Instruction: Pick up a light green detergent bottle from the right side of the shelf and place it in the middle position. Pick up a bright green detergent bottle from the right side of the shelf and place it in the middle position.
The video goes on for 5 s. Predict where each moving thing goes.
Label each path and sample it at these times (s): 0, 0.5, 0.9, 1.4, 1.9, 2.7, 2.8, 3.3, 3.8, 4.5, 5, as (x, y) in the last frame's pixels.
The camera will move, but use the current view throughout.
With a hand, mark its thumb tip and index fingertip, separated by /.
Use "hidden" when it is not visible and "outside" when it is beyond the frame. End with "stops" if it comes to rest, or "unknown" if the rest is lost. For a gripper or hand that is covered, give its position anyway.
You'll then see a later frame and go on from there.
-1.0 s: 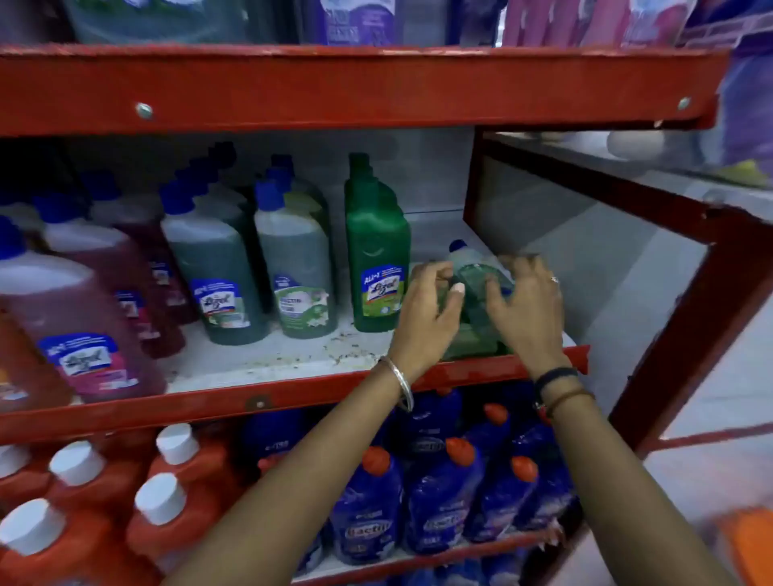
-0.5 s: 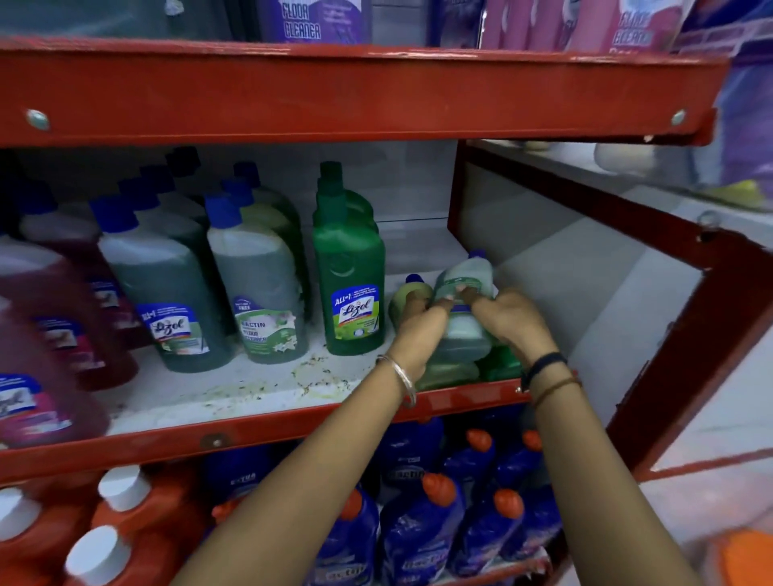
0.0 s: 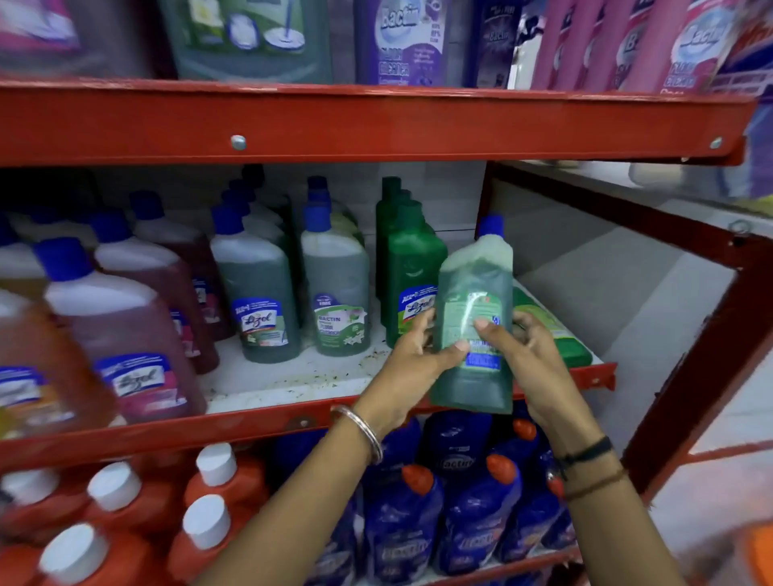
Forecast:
grey-green Lizol bottle with blue cap: (475, 320) (281, 297) (260, 314) (258, 311) (243, 311) stops
light green Bactin bottle with blue cap: (479, 332) (479, 332) (479, 332) (479, 332) (479, 332) (474, 324) (478, 328) (452, 315) (341, 309) (347, 309) (340, 310)
left hand: (467, 345)/(453, 306) (265, 348)/(231, 288) (256, 368)/(223, 333) (259, 374)/(222, 329) (285, 365)/(242, 322) (482, 309)/(470, 329) (479, 312)/(472, 332) (439, 353)/(428, 330) (326, 355)/(312, 317) (340, 361)/(325, 331) (339, 374)/(309, 328)
right hand: (476, 322)/(483, 313) (275, 332)/(289, 292) (268, 347)/(279, 324) (256, 348)/(268, 319) (282, 344)/(293, 328) (496, 314)/(504, 325) (493, 308)/(498, 324) (455, 345)/(463, 316) (343, 347)/(352, 309) (334, 348)/(358, 315) (367, 335)/(361, 320)

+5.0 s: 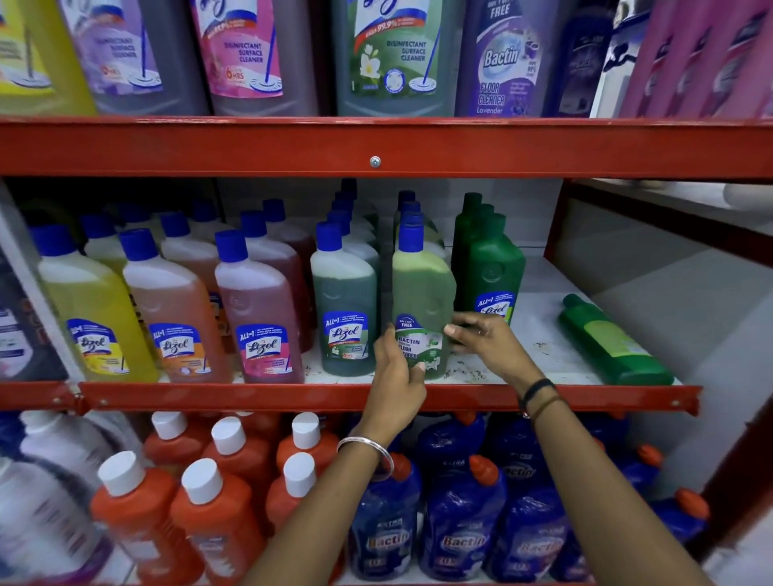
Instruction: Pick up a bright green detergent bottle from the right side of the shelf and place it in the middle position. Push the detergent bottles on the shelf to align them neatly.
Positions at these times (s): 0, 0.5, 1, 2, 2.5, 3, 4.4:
bright green Lizol bottle with green cap: (612, 342) (603, 340) (599, 323) (506, 309) (500, 309) (502, 309) (510, 316)
left hand: (419, 363)/(395, 320) (585, 349)/(566, 336) (622, 351)/(580, 335) (491, 345)/(476, 326) (483, 361)/(469, 306) (479, 374)/(471, 310) (391, 389)/(390, 309)
right hand: (444, 331)/(438, 319) (627, 335)/(619, 333) (604, 318)/(599, 325) (505, 326)/(519, 321) (513, 322)/(506, 302) (528, 327)/(509, 318) (457, 375)/(451, 327)

